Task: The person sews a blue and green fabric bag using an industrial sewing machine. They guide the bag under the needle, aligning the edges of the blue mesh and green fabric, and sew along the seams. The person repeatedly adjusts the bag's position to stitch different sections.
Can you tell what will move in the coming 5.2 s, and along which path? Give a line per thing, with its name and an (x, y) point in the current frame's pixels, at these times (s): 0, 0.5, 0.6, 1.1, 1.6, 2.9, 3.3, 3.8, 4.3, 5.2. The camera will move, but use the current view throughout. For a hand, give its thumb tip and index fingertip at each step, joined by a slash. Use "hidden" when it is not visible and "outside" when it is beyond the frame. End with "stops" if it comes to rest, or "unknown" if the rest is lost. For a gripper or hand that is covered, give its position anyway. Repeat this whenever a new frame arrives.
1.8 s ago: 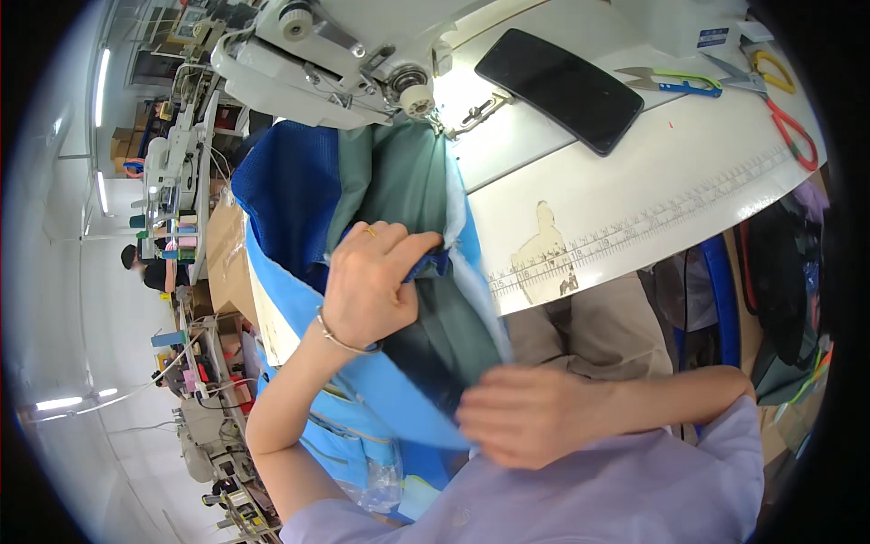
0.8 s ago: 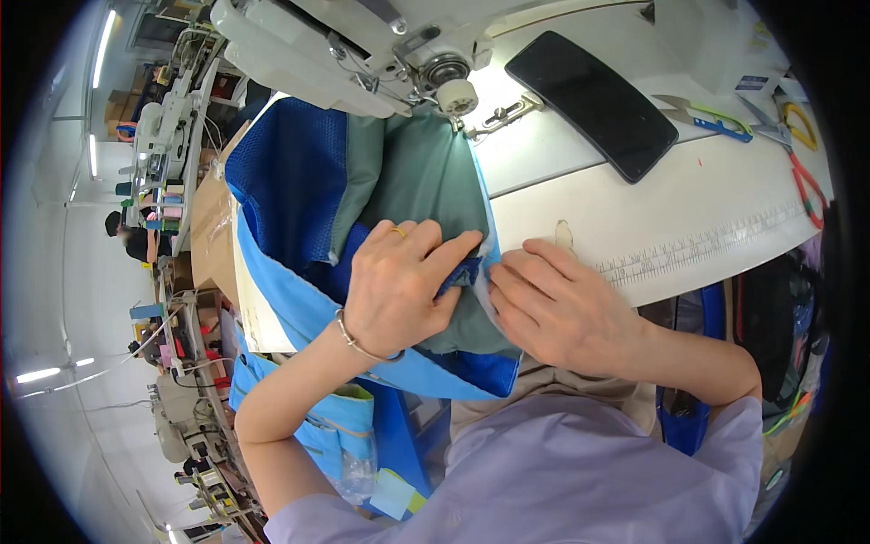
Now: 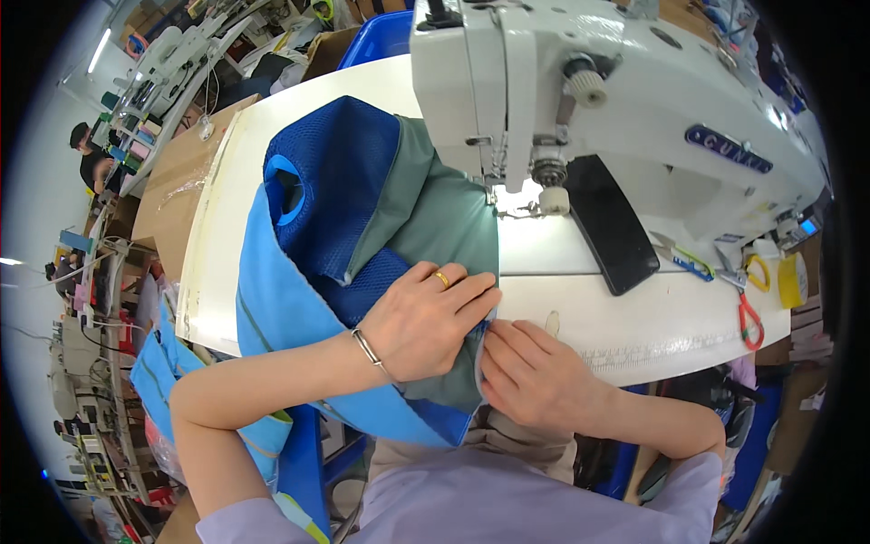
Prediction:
blue and green fabric bag: (370, 265) (373, 255) (378, 248) (385, 260) (372, 274) (387, 286) (379, 279) (386, 312) (389, 304) (385, 311)
left hand: (457, 325)/(489, 294) (449, 272)/(495, 245) (450, 256)/(495, 230) (423, 251)/(474, 195) (360, 205)/(391, 174) (415, 314)/(442, 296) (408, 330)/(455, 299) (427, 318)/(488, 299) (436, 314)/(472, 299) (439, 311)/(480, 286)
right hand: (492, 382)/(488, 352) (505, 323)/(493, 298) (505, 310)/(496, 285) (491, 333)/(481, 297) (441, 433)/(437, 413) (459, 425)/(453, 405) (472, 427)/(466, 406) (478, 438)/(470, 414) (480, 394)/(489, 349) (503, 377)/(496, 348)

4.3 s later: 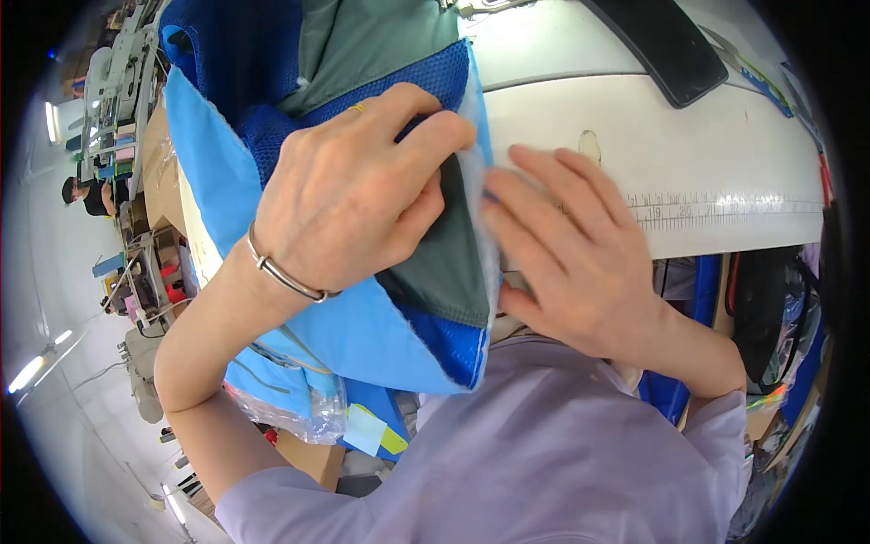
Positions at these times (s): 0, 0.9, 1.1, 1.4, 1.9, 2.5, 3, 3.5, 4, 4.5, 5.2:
blue and green fabric bag: (340, 177) (343, 186) (349, 182) (344, 169) (335, 149) (329, 124) (309, 129) (335, 141) (334, 129) (327, 134) (323, 92)
left hand: (415, 171)/(456, 137) (418, 165)/(465, 116) (385, 142)/(445, 98) (423, 198)/(453, 136) (439, 192)/(460, 127) (387, 139)/(451, 51) (390, 126)/(361, 64) (391, 187)/(471, 169) (384, 195)/(418, 153) (424, 261)/(464, 206) (465, 196)/(492, 134)
right hand: (505, 272)/(501, 206) (532, 245)/(506, 204) (528, 275)/(514, 239) (523, 273)/(503, 241) (547, 278)/(511, 241) (543, 207)/(507, 169) (529, 213)/(499, 170) (508, 306)/(492, 265) (479, 340)/(474, 314) (493, 331)/(483, 305) (532, 247)/(504, 216)

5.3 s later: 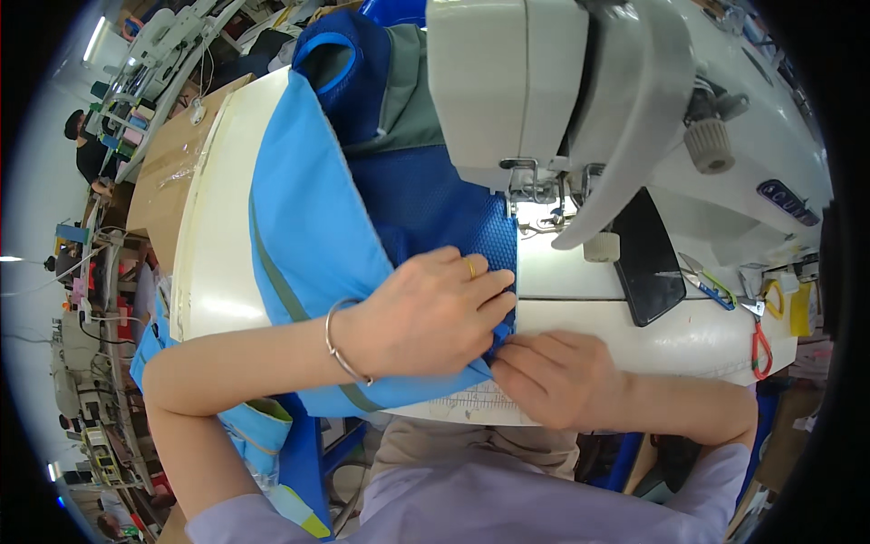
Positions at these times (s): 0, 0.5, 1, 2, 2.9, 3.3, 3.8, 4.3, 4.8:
blue and green fabric bag: (378, 218) (385, 225) (391, 237) (378, 232) (379, 245) (383, 232) (380, 205) (379, 184) (377, 183)
left hand: (468, 335)/(506, 299) (465, 269)/(486, 244) (451, 268)/(479, 242) (461, 284)/(490, 261) (449, 290)/(488, 269) (458, 296)/(492, 278) (470, 288)/(495, 270) (477, 230)/(496, 224) (484, 210)/(502, 208)
right hand: (512, 383)/(501, 361) (508, 339)/(506, 312) (504, 303)/(486, 326) (505, 361)/(502, 340) (502, 359)/(506, 348) (506, 354)/(503, 335) (513, 346)/(502, 323) (518, 299)/(509, 271) (521, 282)/(514, 256)

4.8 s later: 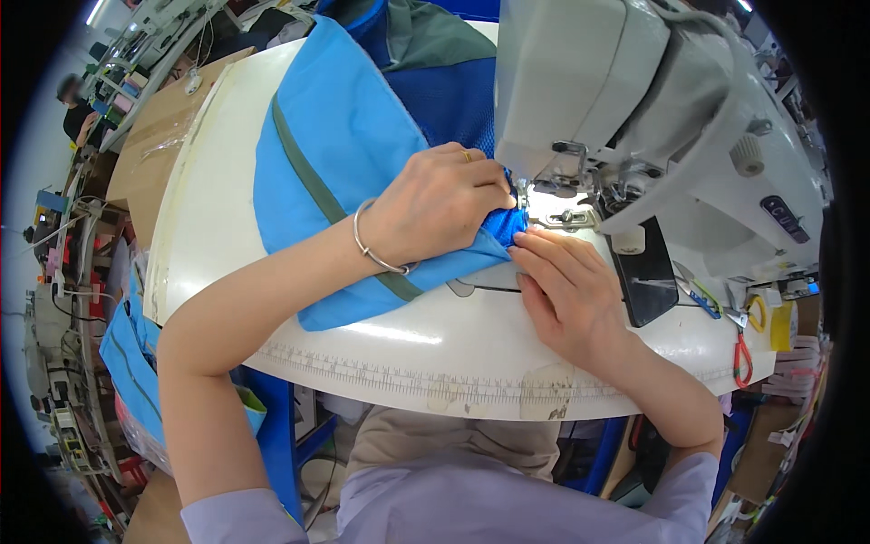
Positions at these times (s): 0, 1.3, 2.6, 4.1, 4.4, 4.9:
blue and green fabric bag: (383, 163) (239, 209) (299, 359) (316, 350) (327, 316) (363, 293)
left hand: (489, 202)/(507, 202) (334, 292)/(325, 275) (394, 205)/(405, 170) (413, 283)/(427, 246) (435, 238)/(462, 181) (478, 196)/(490, 153)
right hand: (522, 277)/(518, 250) (536, 263)/(522, 237) (450, 337)/(459, 344) (373, 473)/(363, 449) (379, 457)/(389, 459) (405, 438)/(396, 417)

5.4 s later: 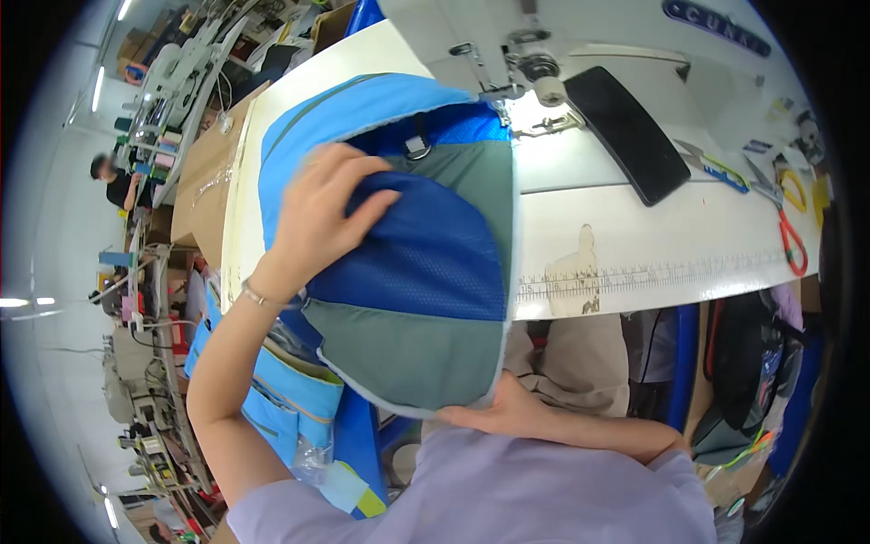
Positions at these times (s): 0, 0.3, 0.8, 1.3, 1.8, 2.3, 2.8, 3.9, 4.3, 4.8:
blue and green fabric bag: (391, 245) (397, 248) (407, 234) (407, 217) (406, 211) (410, 211) (400, 217) stops
left hand: (390, 196)/(381, 169) (422, 176)/(442, 168) (493, 162)/(435, 159) (488, 158)/(486, 158) (510, 173)/(479, 192) (495, 189)/(500, 168) (486, 147)/(488, 134) (474, 168)/(496, 147) (483, 163)/(505, 143) (479, 155)/(495, 136)
right hand: (441, 412)/(434, 388) (434, 406)/(431, 408) (445, 393)/(469, 405) (513, 186)/(526, 170) (516, 200)/(522, 179) (525, 201)/(531, 187) (531, 263)/(525, 237) (518, 269)/(522, 240) (538, 256)/(532, 237) (550, 237)/(543, 220)

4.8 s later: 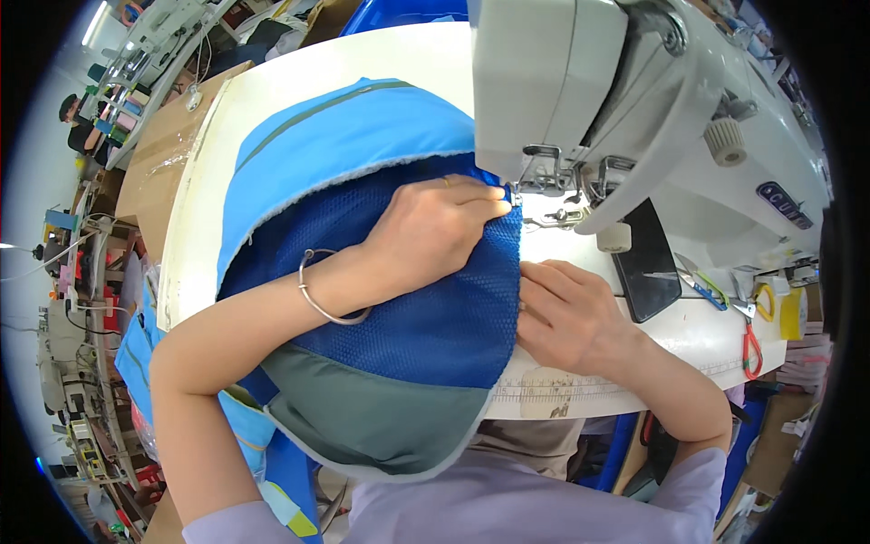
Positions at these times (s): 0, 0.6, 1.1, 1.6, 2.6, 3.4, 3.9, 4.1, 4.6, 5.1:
blue and green fabric bag: (370, 272) (375, 271) (378, 303) (362, 375) (357, 356) (309, 284) (320, 387) (306, 450) (351, 395) (354, 352)
left hand: (471, 224)/(494, 206) (466, 241)/(496, 212) (431, 266)/(486, 238) (309, 494)/(329, 490) (447, 352)/(438, 288) (437, 166)/(409, 174) (172, 373)/(187, 344) (142, 363)/(170, 353) (350, 456)/(372, 450) (189, 270)/(186, 228)
right hand: (527, 327)/(526, 311) (528, 331)/(528, 313) (542, 306)/(544, 291) (429, 477)/(408, 465) (370, 511)/(375, 501) (316, 271)/(293, 261) (285, 470)/(310, 465) (366, 493)/(380, 488) (453, 503)/(454, 505) (475, 405)/(440, 401)

